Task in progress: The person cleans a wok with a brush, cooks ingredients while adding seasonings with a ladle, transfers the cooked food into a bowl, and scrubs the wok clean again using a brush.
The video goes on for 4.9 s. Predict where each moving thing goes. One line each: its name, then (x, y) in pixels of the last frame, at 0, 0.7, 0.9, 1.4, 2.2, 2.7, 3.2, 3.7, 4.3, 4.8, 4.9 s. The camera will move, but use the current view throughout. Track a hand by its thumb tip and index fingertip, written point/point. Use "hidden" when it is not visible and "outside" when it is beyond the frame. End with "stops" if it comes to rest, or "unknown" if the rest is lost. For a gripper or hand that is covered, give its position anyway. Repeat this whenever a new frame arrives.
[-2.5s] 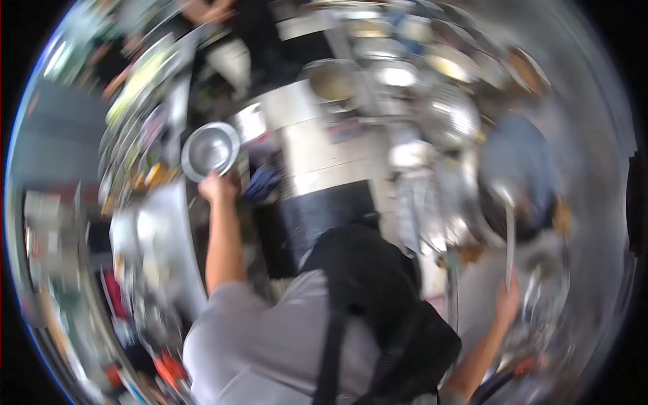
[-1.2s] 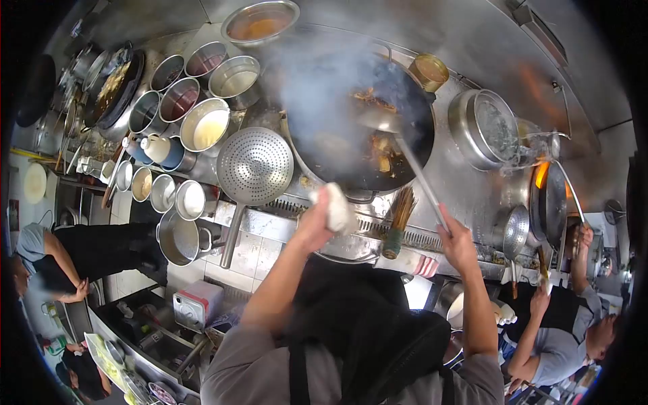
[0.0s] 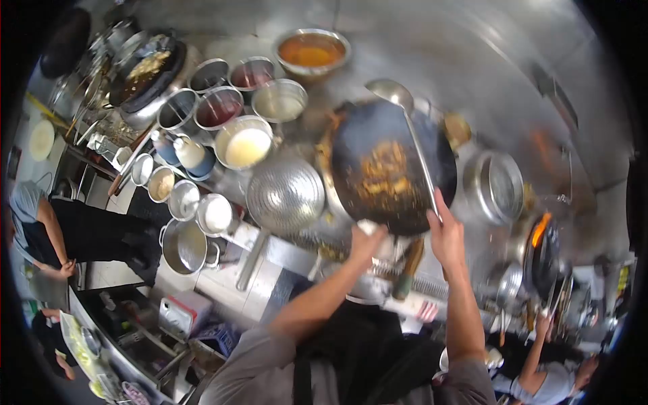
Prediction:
black wok: (393, 167) (390, 173) (386, 227) (406, 230) (398, 226) (408, 196) (391, 224) (385, 227) (403, 202) (399, 189) (404, 196)
long steel ladle with wooden handle: (419, 152) (426, 191) (429, 284) (448, 295) (454, 256) (423, 272) (437, 300) (443, 294) (478, 282) (442, 306) (459, 307)
white folded cloth: (375, 239) (376, 246) (358, 304) (386, 289) (375, 296) (363, 293) (369, 293) (345, 290) (344, 279) (349, 280) (341, 278)
left hand: (386, 229)/(373, 222) (374, 236)/(370, 233) (364, 286)/(363, 277) (385, 279)/(391, 280) (377, 282)/(381, 280) (369, 284)/(354, 259) (373, 275)/(377, 275) (350, 275)/(353, 270) (353, 271)/(344, 250) (358, 274)/(341, 252) (350, 277)/(335, 255)
right hand: (430, 214)/(437, 190) (432, 244)/(440, 223) (453, 337)/(456, 314) (464, 325)/(463, 303) (449, 304)/(459, 286) (421, 301)/(424, 279) (442, 314)/(436, 307) (453, 316)/(446, 300) (485, 319)/(481, 294) (455, 324)/(442, 307) (475, 328)/(461, 308)

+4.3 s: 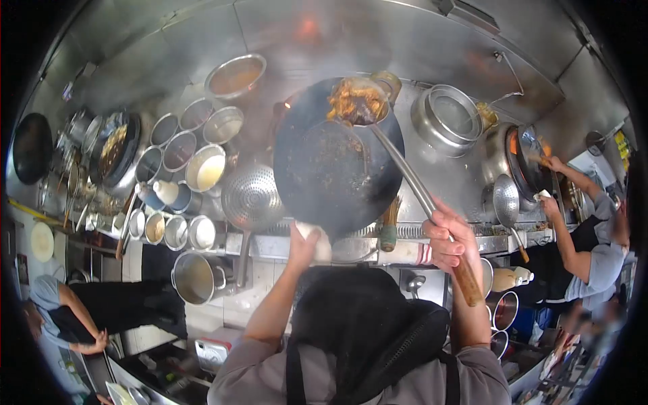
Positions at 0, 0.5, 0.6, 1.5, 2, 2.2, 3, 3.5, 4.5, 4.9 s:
black wok: (339, 157) (334, 149) (342, 153) (344, 159) (332, 141) stops
long steel ladle with wooden handle: (410, 180) (399, 222) (403, 210) (409, 200) (415, 172) (376, 200) outside outside stops
white folded cloth: (316, 241) (324, 243) (318, 245) (300, 238) (331, 210) (329, 222) outside outside outside outside
left hand: (319, 230)/(307, 217) (330, 234)/(309, 222) (326, 241)/(306, 227) (309, 238)/(291, 220) (329, 195)/(329, 194) (315, 215)/(320, 214) outside outside outside outside
right hand: (439, 213)/(424, 192) (419, 233)/(402, 225) (431, 223)/(409, 212) (426, 210)/(410, 202) (443, 198)/(424, 178) (424, 221)/(402, 204) outside outside outside outside

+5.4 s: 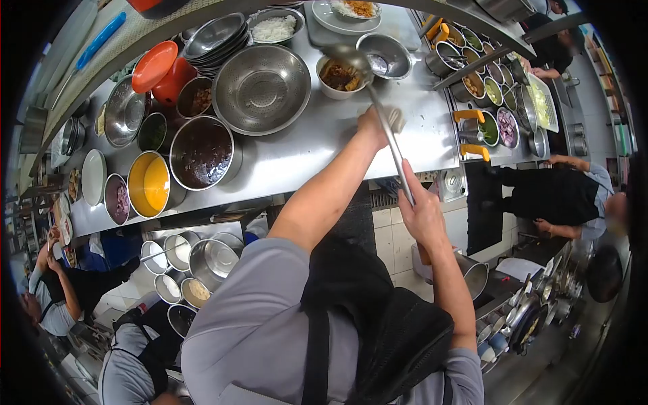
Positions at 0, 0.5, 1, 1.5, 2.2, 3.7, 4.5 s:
long steel ladle with wooden handle: (391, 142) (398, 144) (457, 332) outside outside outside outside
white folded cloth: (390, 120) (374, 122) (391, 273) (416, 360) (414, 362) hidden (412, 361)
left hand: (381, 105)/(385, 109) (371, 104)/(378, 107) (402, 276)/(403, 271) (416, 368)/(428, 357) (409, 364)/(419, 364) outside outside
right hand: (405, 192)/(408, 159) (403, 197)/(412, 163) (439, 354)/(451, 328) outside outside outside outside

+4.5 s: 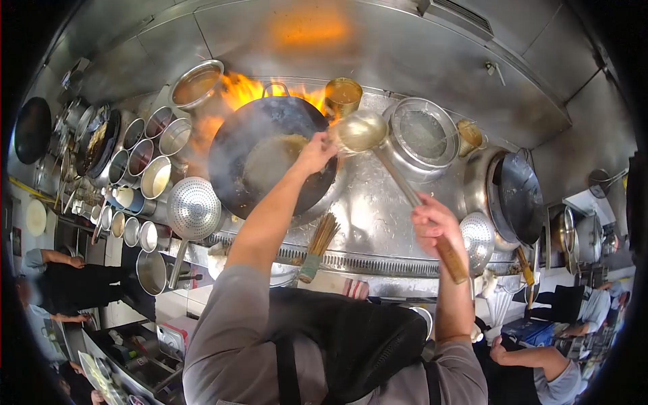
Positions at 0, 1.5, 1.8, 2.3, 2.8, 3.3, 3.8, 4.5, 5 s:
long steel ladle with wooden handle: (403, 187) (432, 181) (336, 195) (201, 205) (164, 200) (154, 186) (157, 185) (163, 190) (187, 196)
bamboo wok brush: (319, 247) (319, 247) (319, 247) (319, 255) (359, 208) (298, 171) (294, 170) (285, 158) (282, 175)
left hand: (330, 148)/(326, 143) (278, 224)/(271, 231) (274, 231)/(265, 222) (223, 239)/(207, 218) (140, 218)/(139, 212) (152, 202)/(145, 199) (146, 197)/(140, 191) (145, 201)/(139, 196) (165, 226)/(161, 217)
right hand: (421, 207)/(411, 192) (443, 187)/(437, 186) (362, 208)/(341, 203) (272, 238)/(287, 221) (299, 226)/(319, 205) (274, 188)/(272, 170) (269, 179)/(267, 164) (259, 168)/(267, 155) (252, 178)/(259, 178)

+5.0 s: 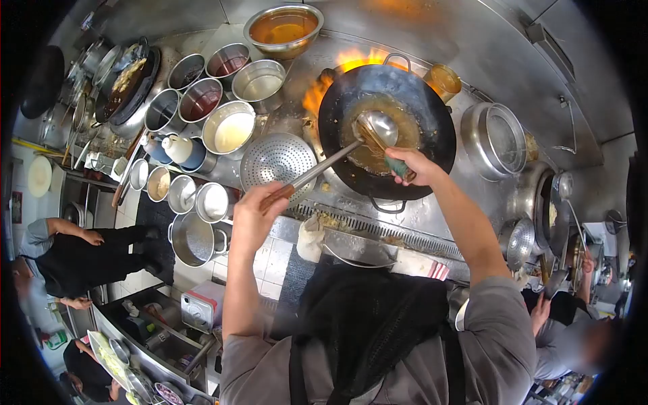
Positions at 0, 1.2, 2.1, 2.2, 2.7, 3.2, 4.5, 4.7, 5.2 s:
long steel ladle with wooden handle: (326, 164) (359, 175) (365, 150) (358, 143) (380, 159) (402, 154) (450, 228) stops
white folded cloth: (311, 239) (311, 239) (311, 239) (311, 239) (311, 239) hidden (311, 233) (310, 233) (349, 225)
bamboo wok brush: (383, 149) (387, 125) (432, 147) (455, 108) (505, 75) (478, 148) (363, 130) (376, 160) (404, 164)
left hand: (281, 200)/(275, 187) (318, 214)/(333, 221) (326, 221)/(319, 207) (309, 213)/(302, 198) (317, 224)/(312, 210) (347, 250)/(370, 243) (313, 245)/(298, 229) (316, 242)/(302, 224) (340, 210)/(353, 212)
right hand: (389, 153)/(384, 152) (400, 158)/(402, 132) (468, 152)/(462, 128) (483, 136)/(480, 109) (530, 129)/(544, 99) (506, 194)/(511, 164) (371, 153)/(376, 140) (391, 179)/(393, 160) (420, 183)/(426, 165)

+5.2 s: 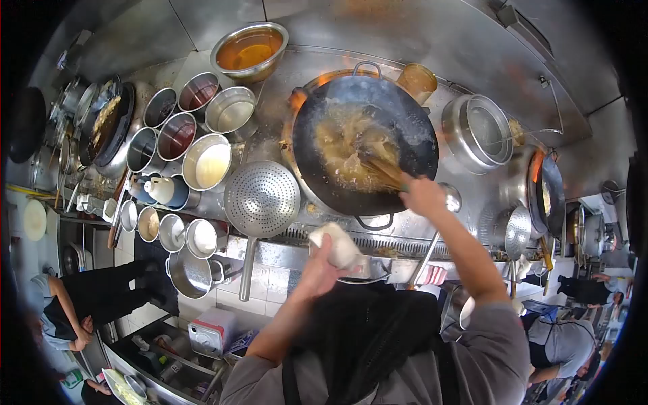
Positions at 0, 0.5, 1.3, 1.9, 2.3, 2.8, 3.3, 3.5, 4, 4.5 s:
white folded cloth: (337, 246) (362, 226) (353, 225) stops
bamboo wok brush: (388, 173) (344, 155) (401, 199) (405, 156) (411, 162) (356, 185) (364, 136) (364, 171) (371, 163) (376, 166)
left hand: (324, 236)/(339, 234) (356, 220)/(349, 213) (353, 215)/(344, 211) (350, 216)/(345, 208) (348, 217)/(342, 209) (347, 217)/(340, 211) (349, 218)/(346, 210) (355, 214)/(350, 207) stops
right hand: (403, 195)/(408, 176) (353, 173)/(356, 156) (432, 212)/(418, 191) (414, 170)/(409, 153) (424, 180)/(424, 161) (374, 204)/(374, 187) (367, 156)/(373, 145) (382, 188)/(380, 173) (384, 183)/(384, 164) (392, 185)/(390, 165)

